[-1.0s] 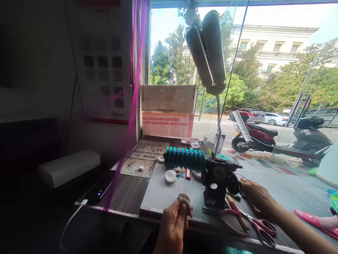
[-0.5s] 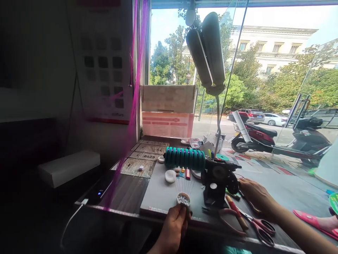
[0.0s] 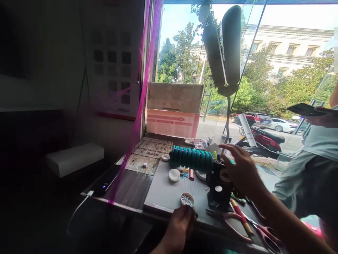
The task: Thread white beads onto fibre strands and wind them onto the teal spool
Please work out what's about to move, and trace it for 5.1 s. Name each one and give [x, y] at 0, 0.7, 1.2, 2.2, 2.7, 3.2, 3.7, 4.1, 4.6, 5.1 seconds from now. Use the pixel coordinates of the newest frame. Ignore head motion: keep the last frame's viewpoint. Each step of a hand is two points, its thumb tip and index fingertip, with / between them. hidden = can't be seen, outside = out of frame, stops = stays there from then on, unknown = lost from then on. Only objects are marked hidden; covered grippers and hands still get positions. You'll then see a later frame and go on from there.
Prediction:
bunch of thin fibre strands: [187, 193] [186, 194] [181, 173] [174, 144] [177, 142] [172, 157] [176, 172] [176, 144] [179, 145] [172, 169]
right hand: [224, 156]/[218, 148] [177, 163]/[187, 151] [178, 163]/[188, 151] [178, 161]/[187, 150] [179, 162]/[187, 149] [179, 162]/[187, 150] stops

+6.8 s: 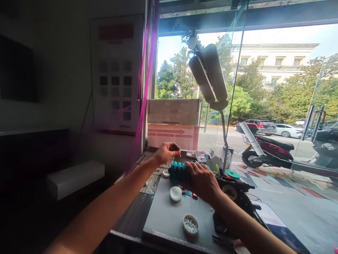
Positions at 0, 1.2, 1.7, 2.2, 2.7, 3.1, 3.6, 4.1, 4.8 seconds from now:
bunch of thin fibre strands: [176, 152] [175, 185] [171, 163] [178, 160] [183, 151] [180, 152] [182, 163] [185, 192] [181, 157]
left hand: [181, 153]/[178, 151] [182, 171]/[181, 174] [177, 161]/[175, 164] [182, 162]/[180, 163] [187, 155]/[187, 153] [185, 156]/[186, 150] [185, 172]/[187, 169] [188, 194]/[186, 193] [187, 161]/[185, 162]

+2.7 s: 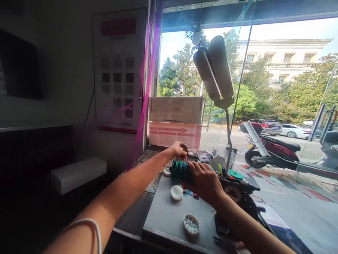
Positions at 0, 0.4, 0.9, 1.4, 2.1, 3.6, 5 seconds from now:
bunch of thin fibre strands: [185, 150] [182, 151] [184, 163] [186, 193] [183, 156] [188, 192] [192, 165]
left hand: [189, 154]/[189, 152] [187, 155]/[188, 150] [187, 172]/[189, 169] [189, 195]/[187, 193] [189, 160]/[187, 161] [193, 197]/[192, 195] [198, 173]/[194, 172]
right hand: [182, 180]/[187, 164] [181, 181]/[186, 164] [181, 181]/[186, 165] [181, 180]/[186, 164] [186, 181]/[187, 164] [187, 181]/[188, 165] [195, 185]/[195, 164]

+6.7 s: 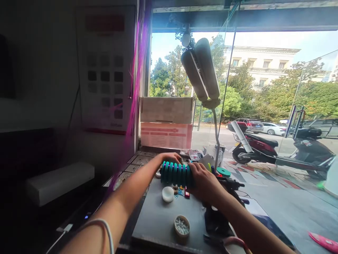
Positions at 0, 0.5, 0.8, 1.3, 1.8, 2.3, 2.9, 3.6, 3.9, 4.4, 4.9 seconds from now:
teal ribbed spool: [183, 174] [187, 178] [184, 174] [184, 175] [184, 176] [184, 176] [184, 176] [188, 179] stops
bunch of thin fibre strands: [186, 178] [188, 161] [188, 186] [185, 193] [195, 198] [204, 239] [202, 233] [202, 197] [197, 194] stops
right hand: [190, 186]/[187, 167] [191, 187]/[189, 169] [190, 187]/[189, 170] [192, 191]/[190, 174] [191, 192]/[189, 173] [198, 171]/[196, 162] [206, 212]/[202, 216] [202, 199]/[201, 205] [200, 194]/[199, 200] [198, 192]/[196, 197] [199, 190]/[197, 196]

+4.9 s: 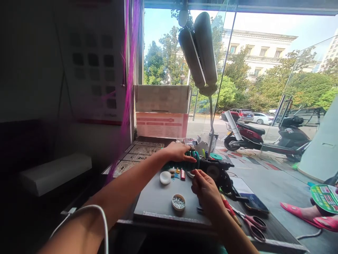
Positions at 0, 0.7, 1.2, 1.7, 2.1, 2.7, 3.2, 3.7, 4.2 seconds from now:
teal ribbed spool: [183, 163] [183, 162] [180, 160] [180, 162] [179, 160] [178, 160] stops
bunch of thin fibre strands: [191, 173] [192, 171] [192, 169] [193, 174] [201, 185] [193, 155] [205, 168] [193, 161] [183, 163]
left hand: [198, 163]/[193, 152] [197, 161]/[189, 153] [196, 156]/[189, 155] [196, 156]/[187, 157] [195, 155]/[185, 158] [194, 154]/[186, 157] [194, 153]/[187, 158] [194, 153]/[188, 157] [190, 152]/[189, 152]
right hand: [193, 169]/[192, 175] [194, 168]/[191, 175] [199, 165]/[194, 171] [190, 172]/[188, 180] [205, 186]/[201, 191] [193, 155]/[190, 158] [204, 169]/[202, 171] [192, 163]/[193, 168] [184, 165]/[184, 168]

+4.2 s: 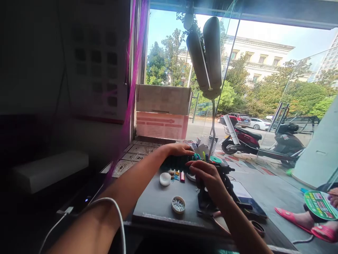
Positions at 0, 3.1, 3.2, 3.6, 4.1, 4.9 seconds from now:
black winder crank handle: [245, 205] [232, 176] [231, 169] [246, 187] [233, 192] [233, 192]
right hand: [190, 168]/[190, 171] [228, 172]/[229, 182] [230, 166]/[231, 176] [247, 181]/[251, 194] [270, 177]/[264, 176] [194, 179]/[197, 161]

